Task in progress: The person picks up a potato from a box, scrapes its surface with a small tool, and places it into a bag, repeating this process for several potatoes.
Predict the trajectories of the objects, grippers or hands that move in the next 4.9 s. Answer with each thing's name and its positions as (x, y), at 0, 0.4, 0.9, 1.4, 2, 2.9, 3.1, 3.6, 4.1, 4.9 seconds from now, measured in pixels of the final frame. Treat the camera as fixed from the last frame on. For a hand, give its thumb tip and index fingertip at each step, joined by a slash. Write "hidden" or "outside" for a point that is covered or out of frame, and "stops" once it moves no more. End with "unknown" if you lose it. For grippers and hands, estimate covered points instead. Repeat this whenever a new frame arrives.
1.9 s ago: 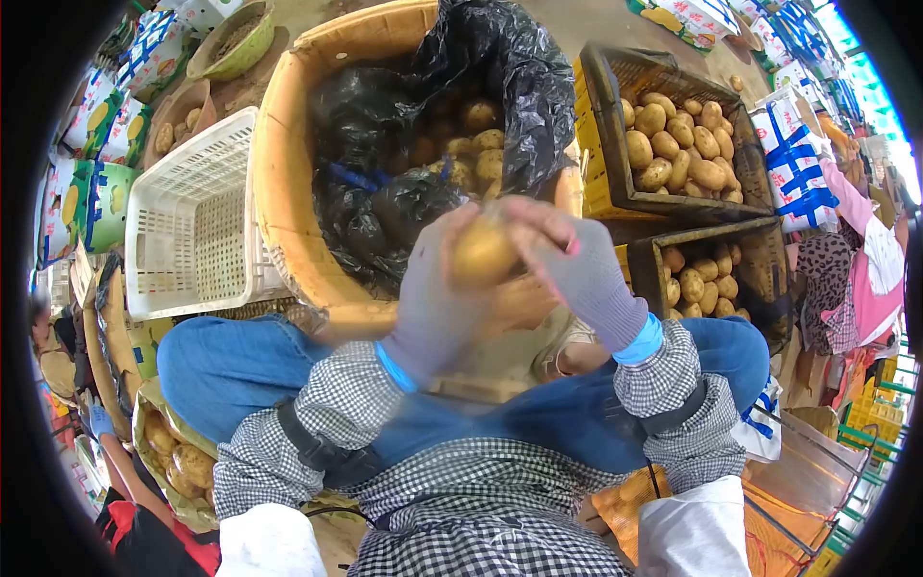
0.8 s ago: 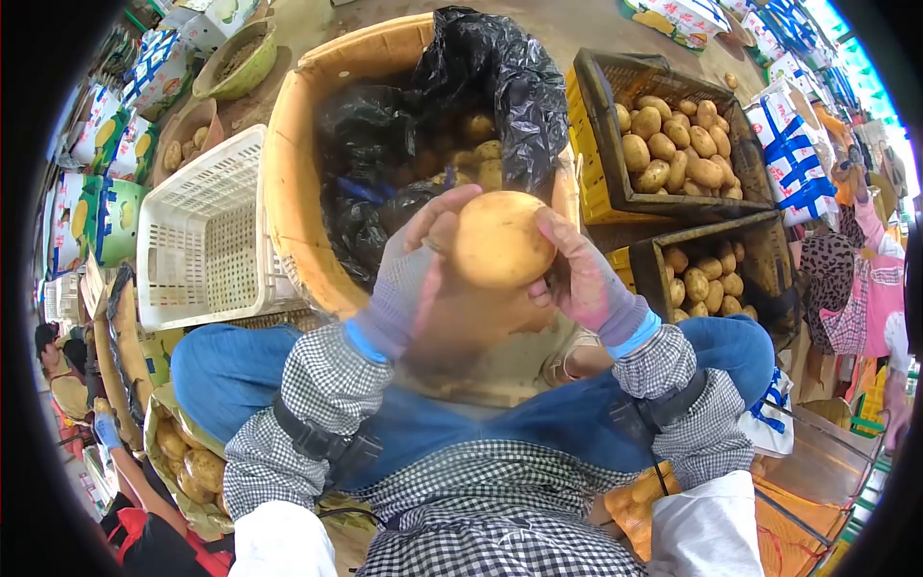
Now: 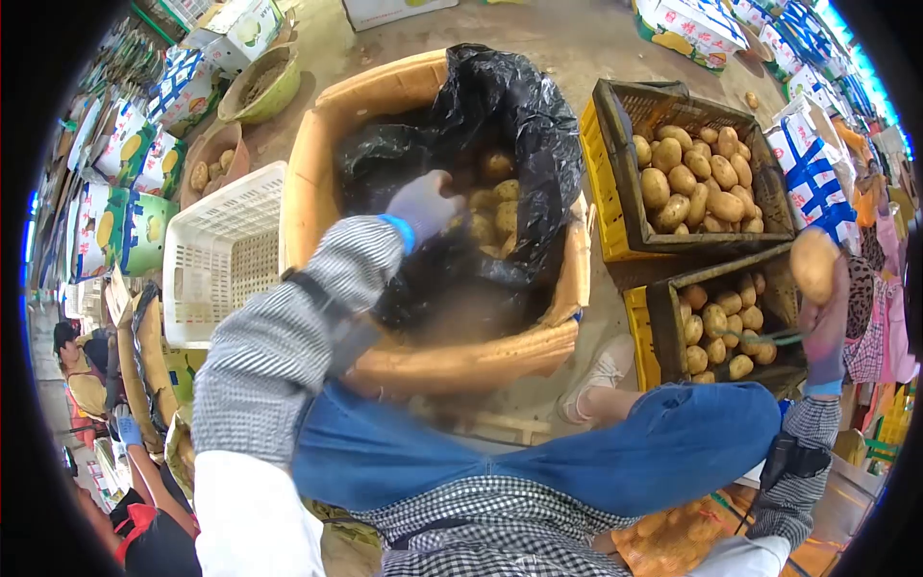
round yellow potato: (815, 265) (706, 371) hidden hidden hidden hidden hidden hidden hidden hidden
round yellow potato: hidden hidden (498, 185) (471, 328) (475, 331) (482, 307) (487, 306) (465, 284) (487, 301) (480, 298)
small metal scraper with green loop: (779, 338) (745, 320) (669, 285) (523, 231) hidden hidden hidden (545, 243) (521, 251) (535, 249)
left hand: (457, 194)/(442, 176) (517, 169)/(506, 161) (486, 158)/(519, 160) (436, 306)/(488, 280) (432, 311)/(500, 292) (502, 339)/(434, 255) (501, 352)/(458, 249) (478, 326)/(443, 251) (498, 338)/(471, 261) (477, 326)/(450, 249)
right hand: (826, 284)/(828, 253) (721, 351)/(717, 350) (812, 206)/(792, 168) (542, 309)/(532, 255) (524, 302)/(509, 273) (515, 333)/(498, 264) (518, 366)/(504, 253) (557, 279)/(557, 216) (531, 284)/(525, 247) (502, 319)/(495, 277)

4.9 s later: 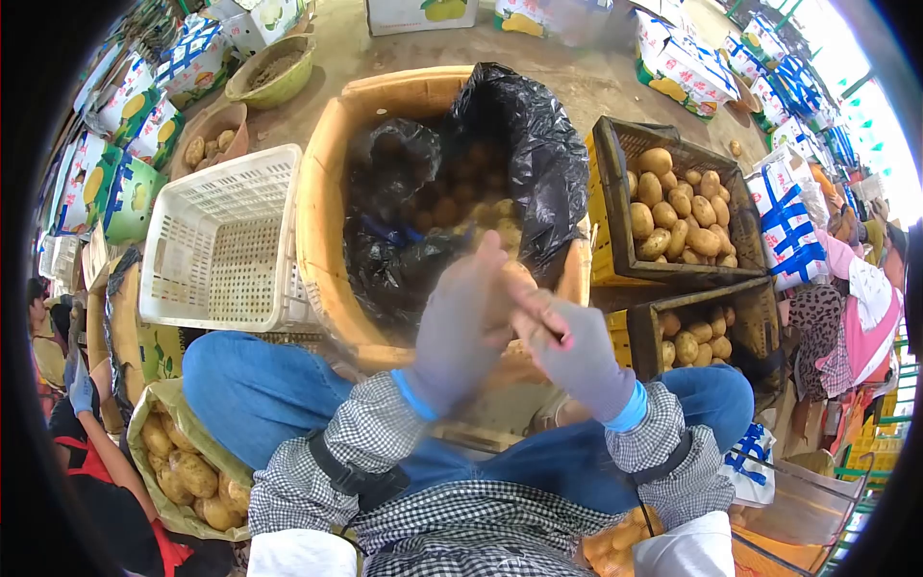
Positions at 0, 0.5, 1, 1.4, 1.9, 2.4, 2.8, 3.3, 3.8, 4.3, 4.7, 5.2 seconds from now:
round yellow potato: (512, 286) (500, 281) (494, 281) (500, 281) (503, 291) (505, 300) (491, 286) (520, 293) (535, 294) (593, 294) (730, 348) hidden
small metal scraper with green loop: (560, 249) (566, 249) (558, 250) (552, 251) (542, 253) (519, 273) (532, 265) (548, 255) hidden hidden hidden hidden
left hand: (501, 315)/(495, 235) (507, 306)/(473, 232) (484, 275)/(506, 262) (481, 258)/(529, 268) (475, 261)/(524, 276) (478, 263)/(535, 277) (503, 306)/(506, 274) (532, 343)/(533, 260) (534, 327)/(515, 235) (485, 161)/(516, 181) (486, 233)/(475, 221) (466, 243)/(456, 244)
right hand: (528, 308)/(526, 268) (567, 282)/(567, 240) (529, 309)/(520, 264) (514, 328)/(491, 299) (550, 291)/(541, 250) (534, 312)/(528, 270) (509, 344)/(486, 313) (563, 294)/(556, 249) (579, 279)/(536, 277) (622, 288)/(600, 275) (731, 335)/(732, 336) (794, 256)/(788, 244)

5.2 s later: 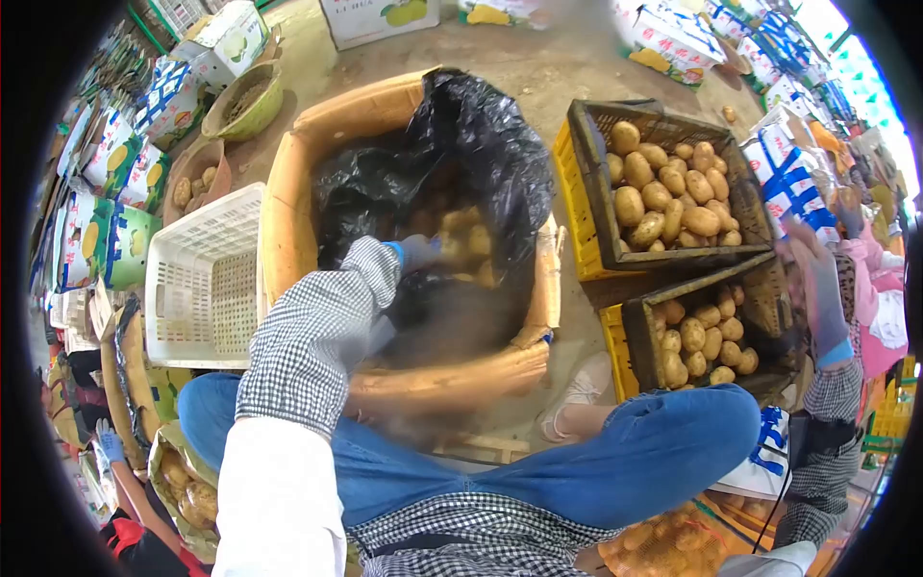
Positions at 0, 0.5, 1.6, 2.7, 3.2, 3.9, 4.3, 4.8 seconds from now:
long oval potato: hidden (426, 261) (439, 344) (425, 331) (435, 330) (428, 315) (428, 327) (434, 317)
small metal scraper with green loop: hidden (532, 279) hidden (500, 247) (462, 274) (455, 276) (451, 277) (460, 274)
crumpled blue plastic sheet: hidden (416, 314) (441, 405) (441, 391) (464, 388) stops
left hand: (443, 255)/(435, 255) (395, 234)/(444, 233) (423, 308)/(451, 295) (398, 312)/(445, 299) (441, 337)/(453, 294) (397, 297)/(437, 288) (400, 295)/(451, 284) (445, 325)/(444, 282)
right hand: (797, 239)/(789, 224) (539, 317)/(535, 258) (448, 302)/(457, 277) (506, 251)/(504, 230) (477, 288)/(466, 262) (468, 284)/(465, 252) (461, 296)/(450, 272) (467, 289)/(465, 260)

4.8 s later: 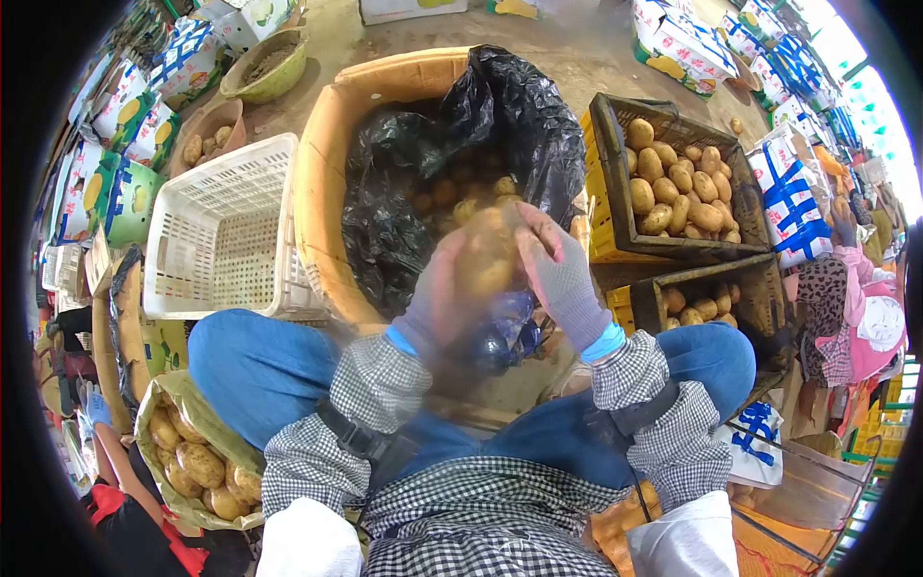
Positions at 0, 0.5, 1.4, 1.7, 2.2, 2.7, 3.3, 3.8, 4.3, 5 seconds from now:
left hand: (499, 262)/(497, 226) (479, 232)/(505, 231) (502, 257)/(493, 229) (496, 260)/(487, 231) (493, 258)/(486, 229) (493, 254)/(483, 227) (462, 239)/(488, 228) (487, 264)/(476, 215) (499, 289)/(485, 221) (531, 290)/(501, 219)
right hand: (520, 232)/(516, 208) (501, 244)/(495, 217) (507, 256)/(499, 229) (508, 249)/(503, 226) (514, 249)/(505, 220) (507, 249)/(501, 225) (494, 263)/(486, 231) (525, 226)/(517, 200) (539, 224)/(527, 203) (515, 263)/(505, 235)

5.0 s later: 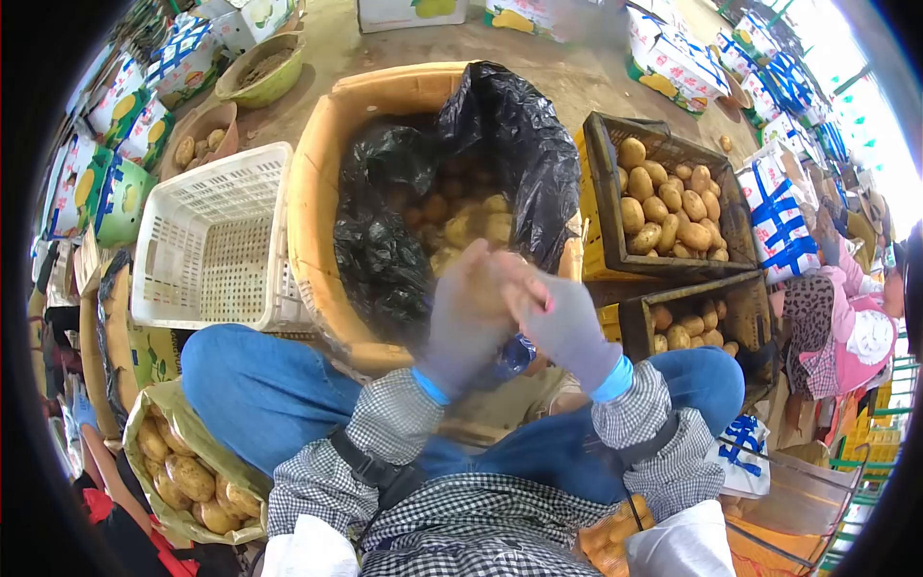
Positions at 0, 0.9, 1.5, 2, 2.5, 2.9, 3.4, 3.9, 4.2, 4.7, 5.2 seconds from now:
long oval potato: (490, 288) (507, 290) (502, 300) (477, 270) (486, 264) (484, 272) (494, 266) (493, 284) (514, 306) (562, 304) (679, 224)
small metal scraper with green loop: hidden hidden hidden (529, 248) (536, 251) (543, 254) (552, 258) (560, 262) (597, 258) (649, 253) (691, 249)
left hand: (527, 316)/(498, 244) (526, 330)/(501, 264) (520, 322)/(514, 258) (475, 253)/(482, 230) (476, 257)/(490, 238) (454, 247)/(501, 246) (447, 253)/(503, 259) (528, 318)/(502, 264) (555, 347)/(518, 260) (534, 277)/(539, 245) (475, 278)/(477, 261)
right hand: (512, 289)/(502, 260) (515, 308)/(511, 273) (534, 286)/(523, 262) (540, 272)/(532, 239) (541, 275)/(538, 236) (517, 282)/(516, 251) (512, 294)/(504, 263) (586, 259)/(560, 253) (571, 284)/(527, 293) (629, 302)/(598, 282) (720, 236)/(704, 215)

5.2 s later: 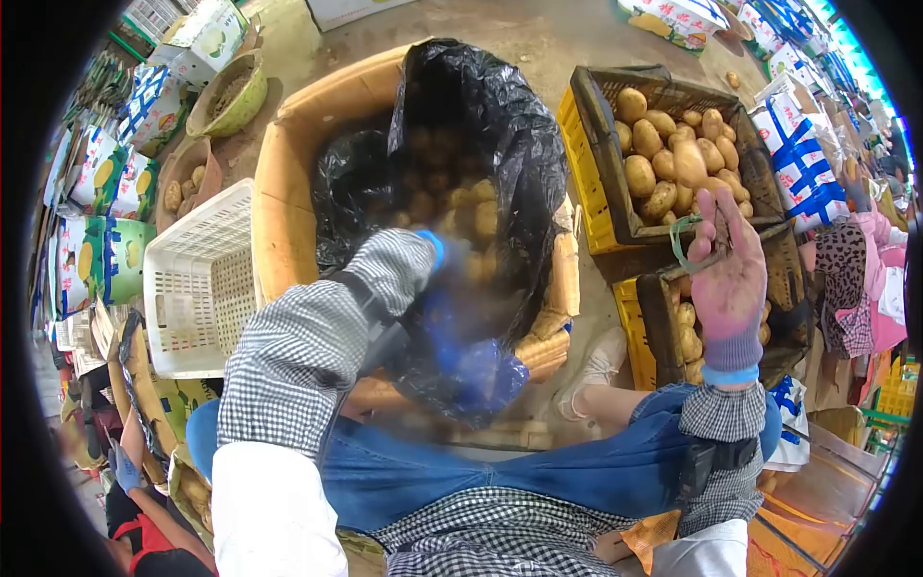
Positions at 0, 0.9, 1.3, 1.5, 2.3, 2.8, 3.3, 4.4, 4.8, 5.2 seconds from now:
large potato with dark patches: hidden (479, 304) (464, 307) (463, 302) (463, 316) (463, 292) (454, 269) hidden hidden hidden
small metal scraper with green loop: (707, 238) (555, 256) (515, 254) (513, 255) hidden hidden hidden (568, 228) (605, 227) (578, 227)
left hand: (468, 282)/(469, 260) (477, 347)/(454, 237) (457, 320)/(450, 253) (467, 302)/(442, 251) (446, 285)/(472, 274) (440, 294)/(452, 250) (443, 282)/(448, 245) (256, 226)/(253, 205) (489, 228)/(473, 194) (457, 217)/(462, 200)
right hand: (743, 221)/(721, 191) (508, 341)/(535, 260) (490, 344)/(503, 265) (491, 341)/(503, 264) (499, 317)/(501, 268) (509, 253)/(506, 236) (499, 283)/(492, 242) (555, 291)/(546, 249) (597, 285)/(592, 247) (559, 279)/(557, 242)

